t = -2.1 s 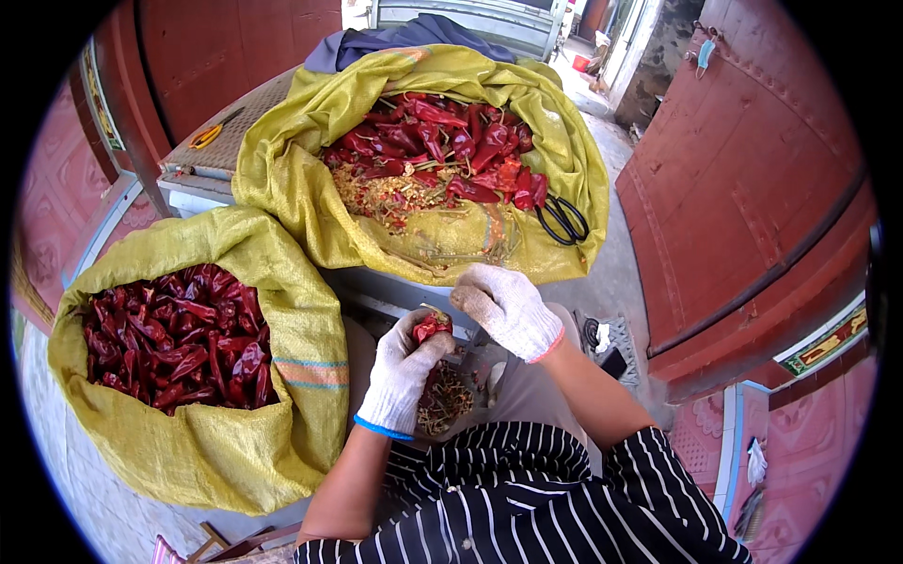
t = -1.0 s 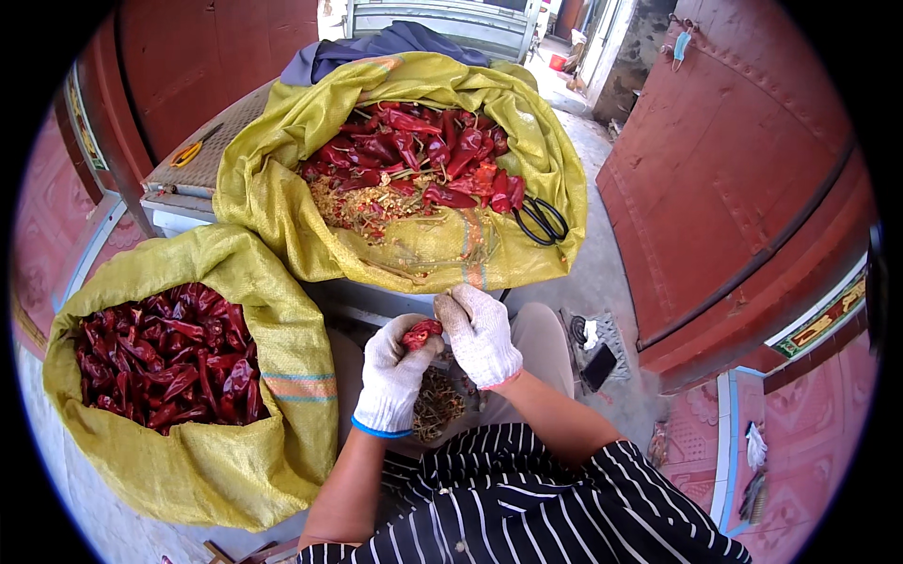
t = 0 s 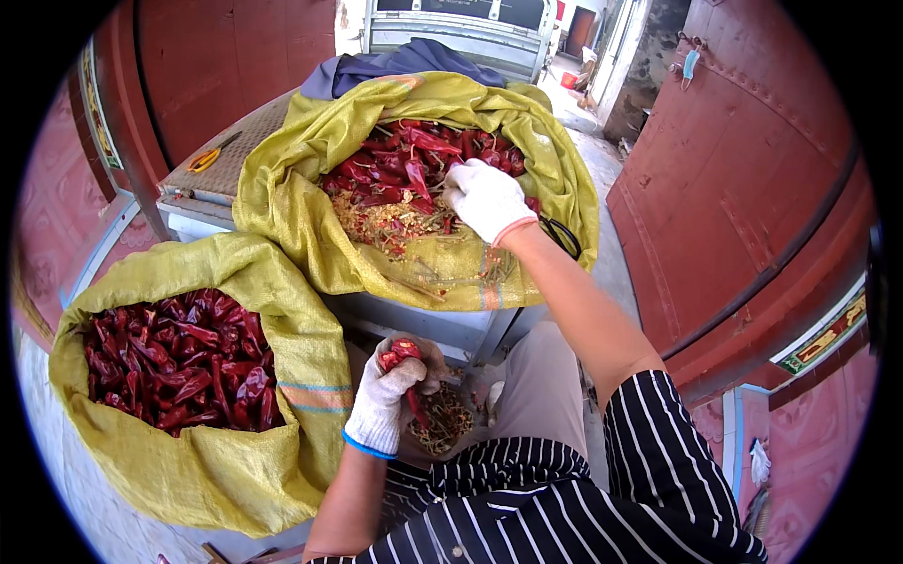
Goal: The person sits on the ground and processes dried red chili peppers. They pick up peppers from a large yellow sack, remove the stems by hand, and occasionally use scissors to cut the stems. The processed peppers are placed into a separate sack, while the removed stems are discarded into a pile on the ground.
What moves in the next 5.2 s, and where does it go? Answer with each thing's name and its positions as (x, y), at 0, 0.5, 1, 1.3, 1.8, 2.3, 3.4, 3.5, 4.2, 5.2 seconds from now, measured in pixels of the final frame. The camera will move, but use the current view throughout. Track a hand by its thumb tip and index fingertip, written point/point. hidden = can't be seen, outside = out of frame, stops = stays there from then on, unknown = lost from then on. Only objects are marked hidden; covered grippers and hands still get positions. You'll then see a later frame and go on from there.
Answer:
dried red chili peppers: (401, 354) (396, 356) (402, 378) (404, 382) (398, 372) (388, 359) (167, 358) hidden hidden hidden
dried red chili pepper: (454, 197) (415, 345) (418, 364) (425, 367) (424, 360) (407, 349) (182, 373) hidden hidden hidden
dried red chili pepper: (514, 214) (514, 214) (514, 214) (514, 214) (514, 214) hidden (502, 210) (504, 210) (439, 347) (444, 369)
left hand: (416, 374)/(422, 354) (434, 363)/(412, 330) (439, 380)/(440, 361) (439, 384)/(438, 364) (431, 380)/(433, 359) (415, 371)/(422, 356) (156, 364)/(187, 314) (146, 391)/(184, 333) (449, 364)/(434, 319) (451, 374)/(448, 375)
right hand: (449, 191)/(455, 189) (427, 336)/(423, 324) (438, 355)/(433, 350) (437, 336)/(428, 346) (481, 305)/(478, 285) (510, 213)/(512, 202) (508, 226)/(525, 223) (505, 225)/(522, 223) (464, 358)/(455, 344) (451, 343)/(443, 345)

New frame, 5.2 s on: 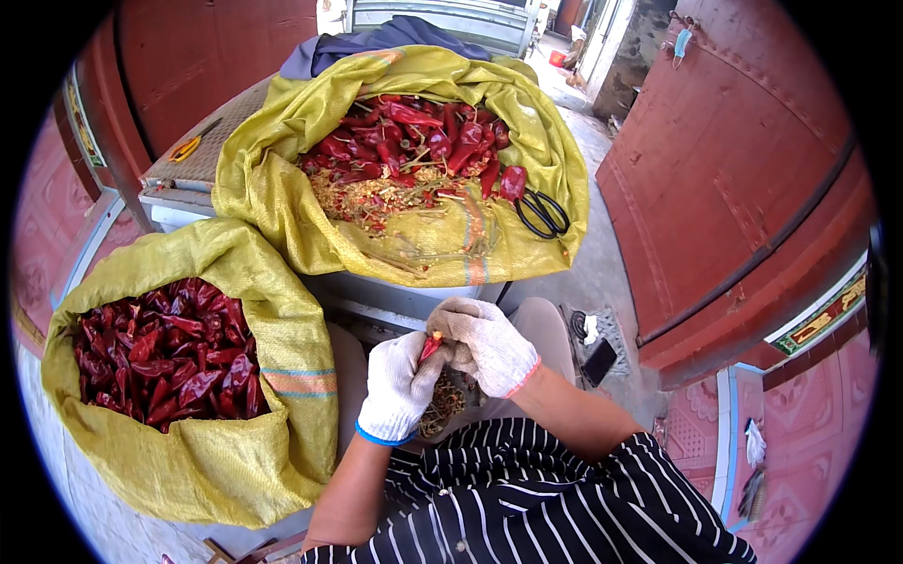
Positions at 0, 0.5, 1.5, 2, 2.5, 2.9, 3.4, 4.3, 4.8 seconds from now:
dried red chili pepper: (429, 347) (399, 337) (402, 327) (407, 337) (411, 345) (408, 344) hidden hidden hidden
plump dried red chili pepper: (512, 182) (512, 182) (412, 324) (415, 336) (423, 354) (422, 351) (408, 341) (418, 365) (423, 353)
left hand: (438, 353)/(435, 354) (417, 346)/(414, 336) (433, 340)/(415, 303) (436, 353)/(430, 317) (426, 372)/(433, 328) (426, 368)/(428, 329) (432, 367)/(431, 315) (415, 377)/(434, 343) (421, 363)/(431, 340)
right hand: (436, 320)/(428, 322) (495, 223)/(515, 219) (437, 350)/(434, 321) (434, 338)/(423, 321) (424, 330)/(417, 332) (428, 322)/(422, 321) (425, 337)/(428, 326) (431, 366)/(424, 355) (425, 327)/(418, 327)

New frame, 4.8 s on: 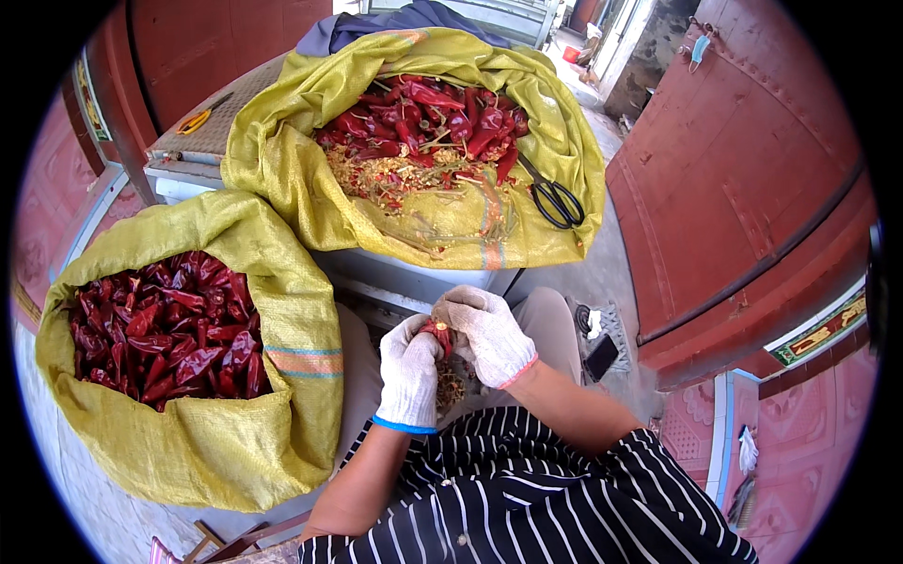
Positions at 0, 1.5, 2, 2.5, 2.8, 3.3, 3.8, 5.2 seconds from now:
dried red chili pepper: hidden (432, 331) (165, 344) hidden hidden hidden hidden hidden
plump dried red chili pepper: (440, 336) (445, 333) (180, 344) hidden hidden hidden hidden hidden
slender dried red chili pepper: (506, 162) (506, 162) (506, 162) (525, 160) (461, 254) (422, 304) (441, 332) (430, 329)
left hand: (431, 348)/(442, 325) (432, 343)/(443, 327) (153, 341)/(171, 322) (260, 327)/(280, 299) (382, 300)/(388, 277) (420, 314)/(428, 300) (440, 350)/(443, 343) (431, 341)/(440, 336)
right hand: (440, 310)/(432, 311) (448, 270)/(446, 279) (502, 184)/(516, 181) (525, 174)/(532, 162) (468, 292)/(476, 264) (441, 323)/(456, 305) (449, 321)/(445, 333) (490, 300)/(494, 292)

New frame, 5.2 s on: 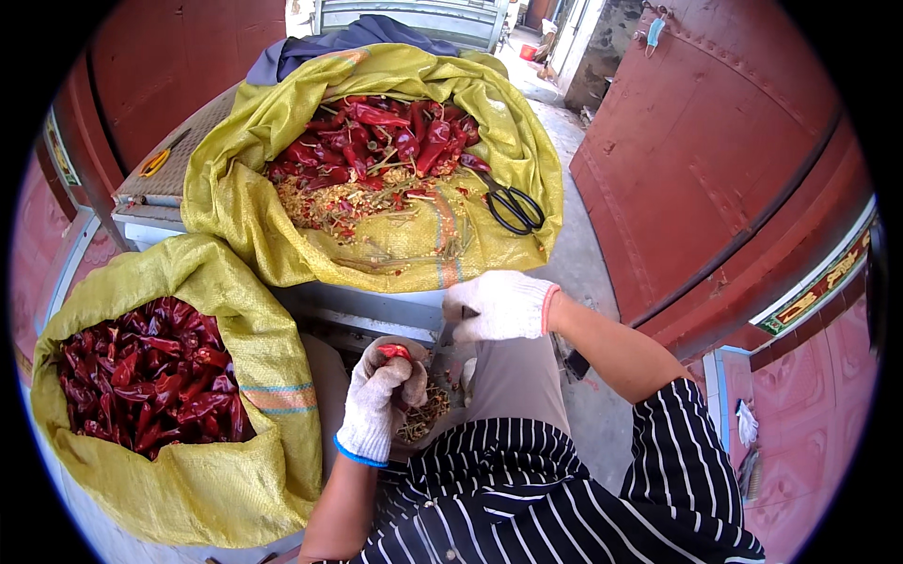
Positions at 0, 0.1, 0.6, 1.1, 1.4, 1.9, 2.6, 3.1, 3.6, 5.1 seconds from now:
slender dried red chili pepper: (394, 352) (384, 348) (375, 350) (361, 333) (365, 327) (356, 338) (360, 335) (350, 336) (351, 332) (228, 345)
curled dried red chili pepper: (443, 165) (443, 165) (450, 164) (440, 247) (393, 329) (379, 340) (380, 326) (360, 330) (366, 329) (243, 336)
dark dried red chili pepper: hidden hidden hidden (463, 139) (463, 139) (453, 140) (397, 374) (390, 378) (394, 373) (262, 381)
long dried red chili pepper: (432, 147) (432, 147) (432, 147) (432, 147) (432, 147) (432, 147) (432, 147) (440, 157) (404, 332) (271, 379)
left hand: (398, 364)/(407, 357) (395, 364)/(404, 354) (395, 366)/(397, 351) (378, 342)/(383, 330) (383, 326)/(386, 321) (380, 343)/(385, 337) (372, 329)/(396, 321) (370, 339)/(374, 318) (388, 341)/(377, 307) (242, 353)/(248, 324)
right hand: (454, 315)/(459, 306) (451, 266)/(464, 258) (456, 161)/(467, 161) (451, 243)/(443, 232) (408, 335)/(404, 317) (454, 140)/(457, 130) (414, 368)/(404, 346) (433, 182)/(459, 168) (422, 365)/(424, 321) (438, 283)/(438, 276)

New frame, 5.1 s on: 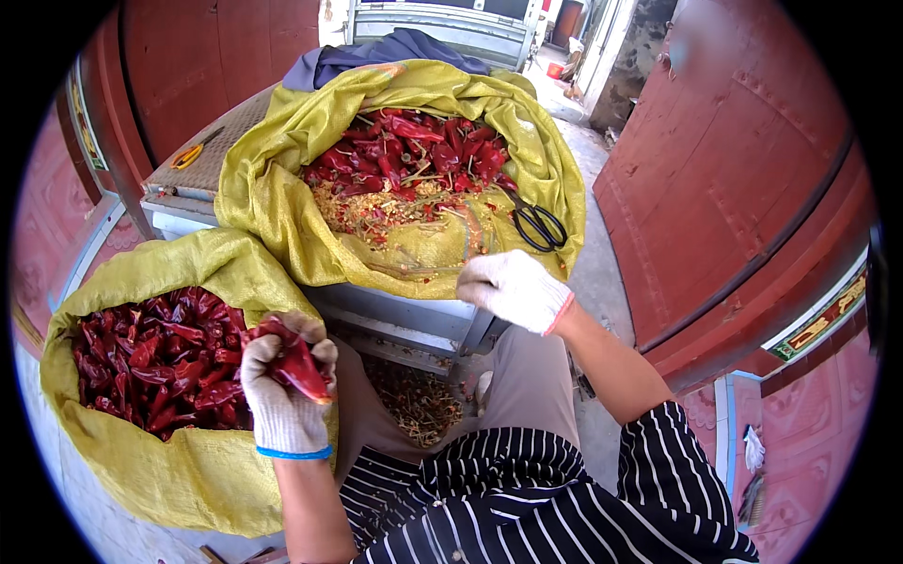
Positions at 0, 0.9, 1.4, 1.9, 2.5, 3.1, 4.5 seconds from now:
small dried red chili pepper: hidden hidden hidden (482, 179) (430, 318) (417, 344) (420, 356)
left hand: (269, 346)/(276, 319) (201, 375)/(216, 344) (242, 369)/(257, 344) (269, 356)/(294, 331) (397, 329)/(425, 310) (427, 351)/(436, 336) (423, 366)/(432, 367)
right hand: (464, 293)/(463, 287) (462, 158)/(457, 166) (449, 186)/(452, 177) (484, 175)/(481, 169) (448, 316)/(441, 299) (436, 349)/(425, 326) (428, 349)/(420, 347)

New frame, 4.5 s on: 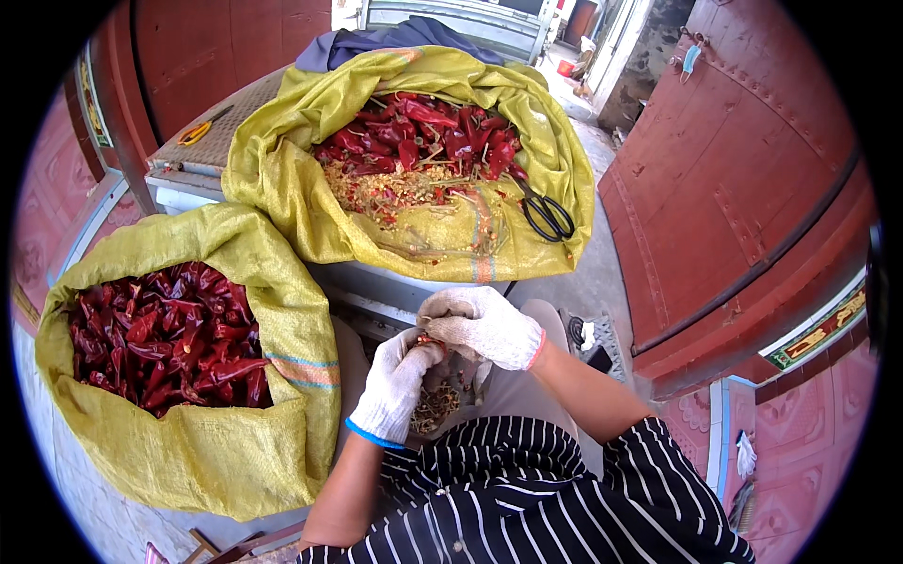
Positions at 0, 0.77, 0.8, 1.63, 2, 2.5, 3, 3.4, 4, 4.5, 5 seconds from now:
small dried red chili pepper: (423, 340) (429, 348) (429, 349) (412, 345) (418, 345) (383, 331) (411, 336) hidden hidden hidden hidden
broad dried red chili pepper: (457, 145) (457, 145) (457, 145) (457, 145) (458, 147) (459, 279) (434, 358) (426, 338) (417, 355) (429, 360) (421, 347)
left hand: (425, 351)/(435, 352) (437, 358)/(436, 352) (436, 357)/(435, 352) (422, 355)/(434, 353) (430, 357)/(441, 351) (406, 342)/(402, 330) (413, 350)/(435, 329) (450, 358)/(444, 336) (421, 381)/(441, 353) (434, 377)/(442, 366) (433, 369)/(432, 350)
right hand: (433, 333)/(424, 331) (433, 332)/(434, 331) (432, 331)/(433, 331) (468, 275)/(475, 274) (457, 174)/(470, 175) (508, 269)/(505, 267) (465, 331)/(478, 318) (442, 331)/(457, 323) (421, 349)/(420, 344) (437, 308)/(431, 317) (474, 306)/(471, 294)

